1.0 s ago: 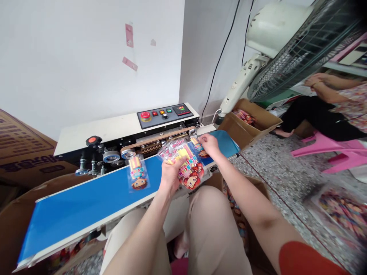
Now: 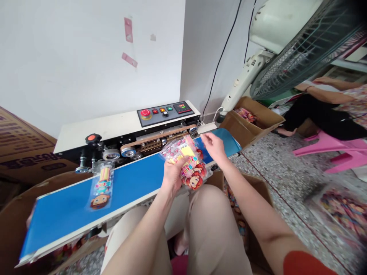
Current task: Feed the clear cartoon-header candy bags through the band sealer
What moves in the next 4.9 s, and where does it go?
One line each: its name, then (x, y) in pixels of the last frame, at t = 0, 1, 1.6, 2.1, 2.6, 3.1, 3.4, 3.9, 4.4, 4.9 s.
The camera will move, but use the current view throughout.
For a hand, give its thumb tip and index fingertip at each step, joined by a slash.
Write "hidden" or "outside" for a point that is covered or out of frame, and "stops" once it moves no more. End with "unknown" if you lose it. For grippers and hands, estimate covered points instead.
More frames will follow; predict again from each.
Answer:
red-haired cartoon bag of pink candy: (202, 149) (97, 187) (97, 187) hidden hidden hidden hidden hidden hidden hidden
red-haired cartoon bag of yellow candy: hidden hidden (198, 156) (207, 146) (182, 154) (154, 164) (154, 164) (154, 164) hidden hidden
red-haired cartoon bag of yellow candy: hidden hidden hidden hidden hidden (210, 147) (208, 140) (174, 154) (122, 177) (122, 177)
red-haired cartoon bag of mixed candy: hidden hidden hidden hidden hidden hidden hidden (193, 156) (199, 143) (157, 161)
right hand: (200, 137)/(199, 140) (213, 136)/(211, 139) (206, 145)/(203, 148) (216, 136)/(214, 139) (201, 130)/(196, 134) (210, 145)/(207, 146) (204, 137)/(207, 141) (196, 149)/(196, 153) (201, 134)/(201, 135) (194, 152)/(196, 157)

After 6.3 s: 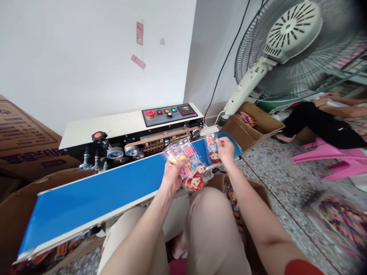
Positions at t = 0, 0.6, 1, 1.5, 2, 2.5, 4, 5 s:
bunch of clear cartoon candy bags: (186, 164) (185, 165) (184, 167) (184, 167) (187, 165) (183, 166) (181, 165) (191, 179)
brown-haired cartoon bag of pink candy: (212, 148) (175, 160) (138, 171) (138, 171) hidden hidden hidden hidden
brown-haired cartoon bag of pink candy: hidden (195, 158) (201, 149) (161, 162) (161, 162) (161, 162) hidden hidden
red-haired cartoon bag of yellow candy: hidden hidden hidden (197, 163) (196, 149) (156, 164) hidden hidden
red-haired cartoon candy bag: hidden hidden hidden hidden hidden (193, 166) (162, 160) (162, 160)
right hand: (216, 138)/(217, 141) (196, 152)/(196, 155) (201, 138)/(204, 142) (199, 154)/(201, 157) (201, 140)/(203, 141) (196, 161)/(198, 161) (201, 152)/(202, 153) (206, 153)/(209, 152)

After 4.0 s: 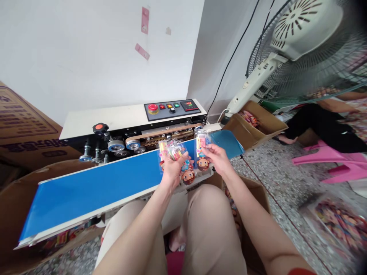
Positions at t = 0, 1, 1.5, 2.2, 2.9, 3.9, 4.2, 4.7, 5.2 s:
bunch of clear cartoon candy bags: (182, 161) (191, 175) (187, 172) (181, 165) hidden hidden hidden hidden hidden
brown-haired cartoon candy bag: (202, 150) (209, 152) (199, 157) (186, 150) (127, 170) hidden hidden hidden hidden
brown-haired cartoon candy bag: hidden (199, 189) (194, 184) (191, 175) (209, 143) (118, 173) (118, 173) hidden hidden
red-haired cartoon bag of green candy: hidden (183, 161) (179, 158) (171, 155) (179, 158) (195, 149) (172, 156) (172, 156) hidden
left hand: (190, 153)/(185, 153) (197, 159)/(190, 156) (193, 157)/(185, 154) (183, 150)/(177, 149) (176, 146)/(178, 149) (184, 149)/(183, 152) (192, 152)/(189, 156) (231, 196)/(226, 198) (221, 190)/(221, 190)
right hand: (202, 149)/(203, 150) (207, 151)/(211, 149) (200, 155)/(202, 154) (189, 166)/(189, 160) (204, 137)/(208, 139) (202, 145)/(203, 144) (244, 182)/(243, 181) (239, 225)/(238, 227) (227, 186)/(222, 181)

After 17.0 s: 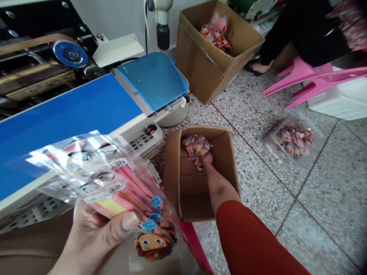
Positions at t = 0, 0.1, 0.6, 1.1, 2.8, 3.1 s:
bunch of pink and yellow cartoon candy bags: hidden (120, 194) (129, 196) (112, 218) (106, 201) (101, 203)
clear cartoon candy bag: (200, 162) (201, 162) (207, 162) (218, 161) hidden hidden

